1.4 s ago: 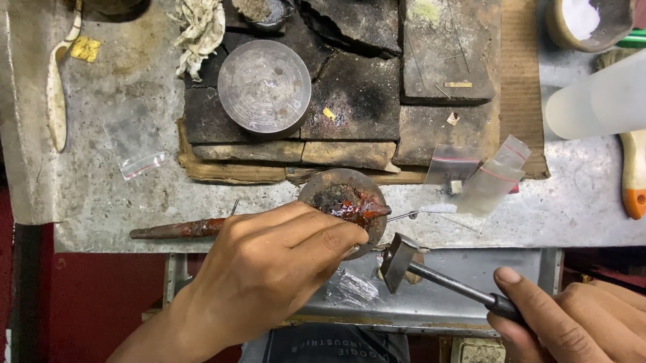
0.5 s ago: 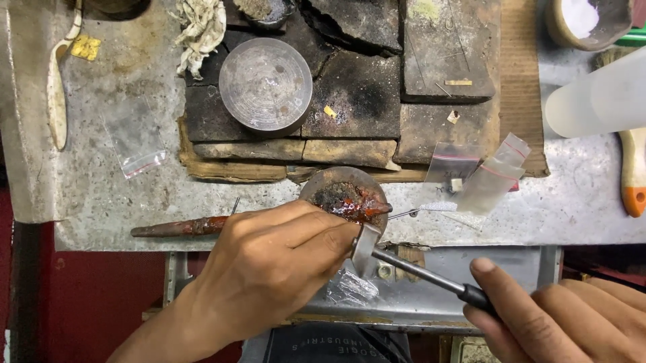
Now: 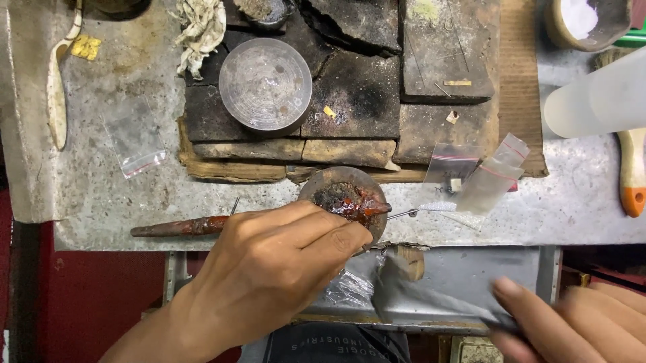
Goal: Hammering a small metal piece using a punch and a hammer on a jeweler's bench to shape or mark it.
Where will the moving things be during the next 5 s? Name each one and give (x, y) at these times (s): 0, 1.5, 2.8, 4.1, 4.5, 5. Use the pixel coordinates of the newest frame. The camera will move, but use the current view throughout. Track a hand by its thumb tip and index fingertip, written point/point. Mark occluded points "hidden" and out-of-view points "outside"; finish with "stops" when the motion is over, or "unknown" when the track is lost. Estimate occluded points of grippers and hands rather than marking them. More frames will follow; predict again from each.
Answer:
small steel hammer with black grip: (434, 300) (441, 279) (422, 278) (439, 273) (437, 274) (428, 277)
right hand: (497, 323)/(497, 274) (502, 315)/(508, 267) (483, 313)/(488, 260) (501, 310)/(505, 263) (498, 311)/(502, 262) (490, 314)/(499, 264)

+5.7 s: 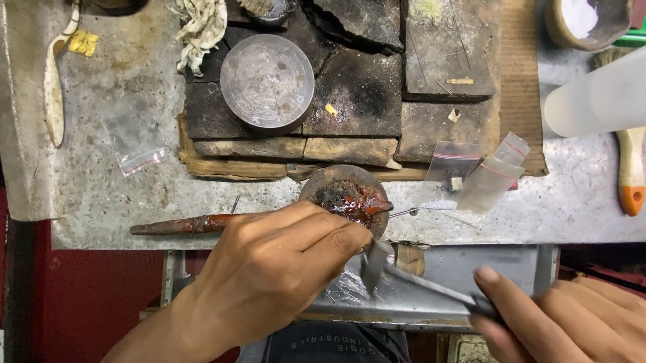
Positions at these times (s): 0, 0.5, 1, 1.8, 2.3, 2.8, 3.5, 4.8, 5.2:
small steel hammer with black grip: (421, 283) (426, 284) (432, 285) (418, 278) (441, 290) (436, 281) (434, 283) (436, 295) (452, 301)
left hand: (346, 227)/(359, 238) (352, 234)/(360, 236) (347, 239)/(359, 236) (350, 228)/(359, 239) (351, 240)/(362, 235) (345, 231)/(361, 234) (350, 230)/(362, 237) (347, 222)/(359, 243) (344, 233)/(358, 236)
right hand: (483, 314)/(486, 267) (486, 312)/(491, 264) (493, 318)/(499, 269) (484, 314)/(489, 269) (501, 324)/(507, 269) (498, 320)/(502, 267) (494, 317)/(503, 268) (487, 318)/(494, 272) (511, 324)/(518, 274)

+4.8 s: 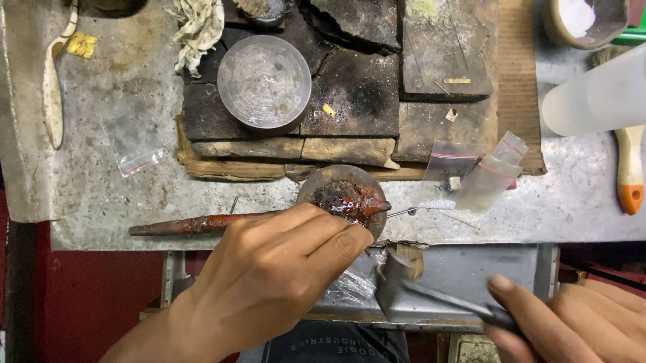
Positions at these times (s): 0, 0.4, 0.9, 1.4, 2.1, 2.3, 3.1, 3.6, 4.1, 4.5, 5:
small steel hammer with black grip: (434, 294) (451, 300) (446, 293) (443, 294) (436, 289) (426, 277) (488, 280) (483, 279) (492, 271) stops
thin metal punch: (366, 252) (354, 247) (356, 247) (361, 248) (371, 252) (372, 251) (344, 237) (352, 242) stops
left hand: (344, 222)/(356, 243) (341, 233)/(355, 236) (346, 232)/(356, 236) (348, 231)/(357, 239) (347, 228)/(356, 241) (351, 229)/(356, 244) (343, 238)/(356, 225) (348, 237)/(360, 230) stops
right hand: (485, 317)/(492, 271) (509, 323)/(516, 273) (503, 324)/(508, 269) (500, 323)/(506, 272) (495, 320)/(498, 271) (490, 318)/(494, 270) (554, 311)/(544, 254) (545, 300)/(540, 257) (541, 298)/(541, 258) stops

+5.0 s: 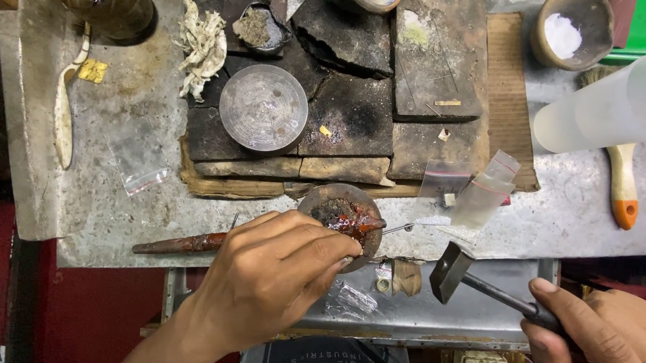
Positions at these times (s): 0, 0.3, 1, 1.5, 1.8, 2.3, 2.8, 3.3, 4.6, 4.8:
small steel hammer with black grip: (489, 289) (488, 292) (483, 293) (469, 298) (447, 305) (430, 308) (418, 289) (436, 321) (454, 301) (449, 299)
thin metal punch: (346, 261) (347, 261) (347, 262) (350, 266) (353, 265) (358, 265) (359, 266) (357, 265) (342, 262) (344, 262)
left hand: (343, 252)/(353, 248) (342, 248)/(352, 250) (342, 248)/(352, 251) (339, 247)/(353, 253) (336, 241)/(351, 256) (335, 240)/(346, 258) (344, 246)/(350, 253) (338, 244)/(346, 261) (335, 248)/(349, 254) (338, 249)/(351, 253)
right hand: (539, 319)/(539, 277) (536, 323)/(540, 277) (534, 320)/(538, 275) (521, 328)/(527, 280) (504, 334)/(513, 287) (486, 336)/(493, 285) (481, 326)/(483, 274) (490, 336)/(494, 286) (508, 329)/(514, 285) (504, 332)/(512, 288)

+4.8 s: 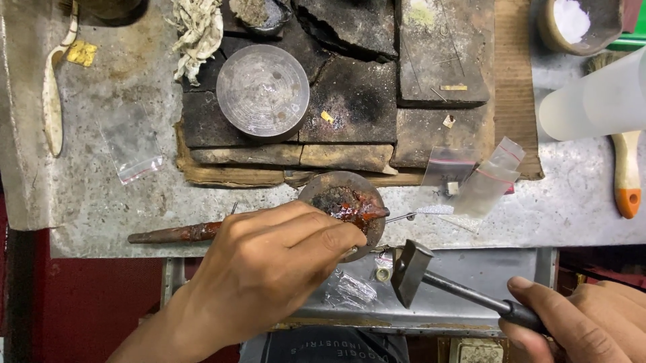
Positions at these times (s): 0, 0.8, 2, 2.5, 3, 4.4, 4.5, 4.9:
small steel hammer with black grip: (452, 288) (440, 288) (472, 308) (518, 243) (513, 253) (521, 274) (520, 274) (515, 274)
thin metal punch: (349, 251) (351, 252) (357, 254) (334, 240) (344, 246) (351, 248) stops
left hand: (343, 238)/(356, 242) (347, 236)/(355, 243) (345, 237)/(353, 246) (335, 235)/(348, 230) (342, 237)/(355, 234) stops
right hand: (507, 320)/(516, 277) (500, 317)/(504, 278) (513, 316)/(509, 288) (552, 263)/(545, 240) (549, 273)/(547, 251) (560, 304)/(558, 275) stops

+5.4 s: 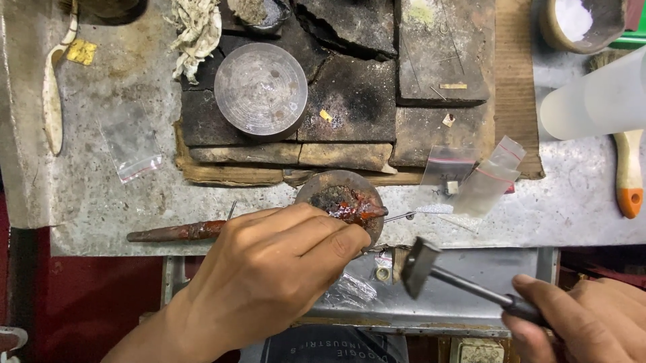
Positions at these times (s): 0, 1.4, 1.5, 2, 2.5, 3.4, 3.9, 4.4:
small steel hammer with black grip: (460, 285) (419, 273) (446, 304) (448, 292) (439, 288) (413, 275) (437, 284) (430, 295)
right hand: (514, 312)/(519, 273) (480, 313)/(490, 273) (496, 326)/(505, 281) (509, 314)/(513, 274) (497, 322)/(505, 276) (476, 314)/(487, 267) (495, 318)/(501, 271) (489, 328)/(497, 273)

